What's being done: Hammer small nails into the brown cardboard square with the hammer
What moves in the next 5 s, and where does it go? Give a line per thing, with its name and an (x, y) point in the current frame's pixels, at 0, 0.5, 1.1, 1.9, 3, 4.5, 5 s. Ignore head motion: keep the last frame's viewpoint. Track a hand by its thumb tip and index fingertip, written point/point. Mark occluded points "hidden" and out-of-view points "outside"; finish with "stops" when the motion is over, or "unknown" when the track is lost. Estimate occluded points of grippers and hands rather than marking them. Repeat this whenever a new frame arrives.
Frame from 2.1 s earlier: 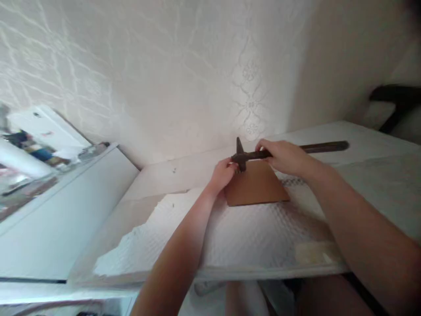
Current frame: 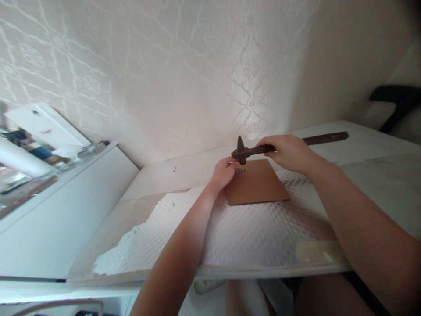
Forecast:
dark hammer with wooden handle: (280, 147) (280, 149) (281, 146) (280, 145) (278, 146) (290, 156) (300, 159)
left hand: (237, 165)/(242, 164) (238, 165)/(243, 165) (237, 166)/(243, 164) (238, 165)/(243, 164) (237, 165)/(242, 163) (238, 167)/(243, 160) (217, 162)/(219, 157)
right hand: (268, 152)/(256, 150) (268, 154)/(257, 153) (268, 152)/(257, 151) (267, 151)/(257, 149) (267, 152)/(255, 149) (273, 155)/(266, 149) (282, 153)/(278, 151)

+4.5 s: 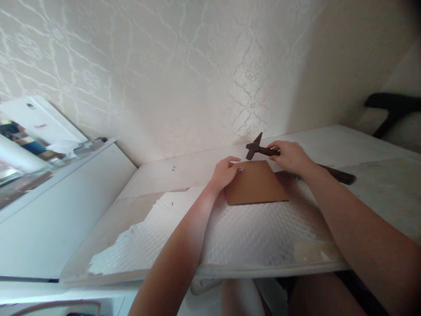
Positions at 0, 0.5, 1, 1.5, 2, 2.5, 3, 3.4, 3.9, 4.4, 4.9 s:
dark hammer with wooden handle: (288, 158) (298, 161) (296, 164) stops
small silver nail: (174, 166) (174, 166) hidden hidden hidden hidden (201, 160) (210, 159) (240, 162) hidden hidden
left hand: (237, 167)/(242, 161) (216, 162)/(218, 157) (191, 167)/(182, 166) (190, 166)/(182, 165) (184, 169)/(186, 166) (186, 165)/(189, 164) (198, 161)/(201, 159) (213, 157)/(216, 154) (241, 165)/(242, 160) (242, 171)/(243, 166) (243, 172)/(243, 167)
right hand: (271, 156)/(265, 150) (280, 155)/(276, 153) (270, 155)/(270, 150) (269, 158)/(269, 151) (268, 158)/(268, 152) (264, 156)/(262, 149) (248, 169)/(245, 164) (248, 169)/(246, 165) (248, 173)/(240, 165) stops

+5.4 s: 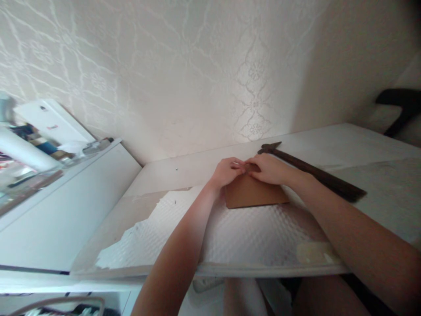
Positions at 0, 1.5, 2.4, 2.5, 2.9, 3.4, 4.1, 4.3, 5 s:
dark hammer with wooden handle: (301, 165) (281, 149) (285, 150) stops
right hand: (249, 172)/(243, 165) (265, 152)/(254, 146) (267, 154)/(254, 151) stops

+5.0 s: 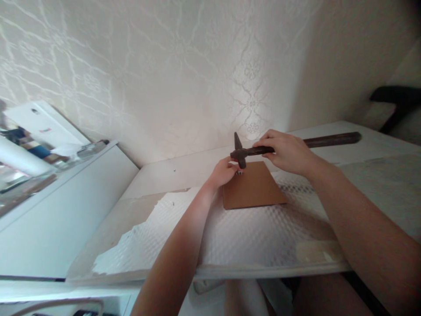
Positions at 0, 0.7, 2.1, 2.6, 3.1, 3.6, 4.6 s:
left hand: (238, 169)/(242, 164) (240, 169)/(242, 163) (245, 183)/(244, 164) stops

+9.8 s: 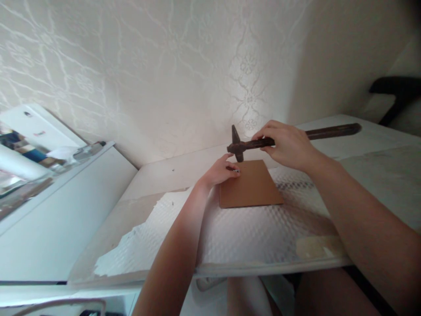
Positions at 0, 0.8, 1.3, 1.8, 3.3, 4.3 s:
dark hammer with wooden handle: (282, 140) (278, 145) (276, 146) (276, 145) (295, 160) (293, 160)
left hand: (240, 176)/(239, 156) (241, 174)/(240, 159) (237, 177)/(239, 159) (236, 177)/(240, 159) (234, 162)/(232, 152) (189, 166)/(178, 168)
right hand: (264, 145)/(253, 143) (262, 151)/(252, 149) (261, 152)/(251, 150) (262, 151)/(251, 149) (272, 153)/(270, 148) (249, 168)/(243, 163)

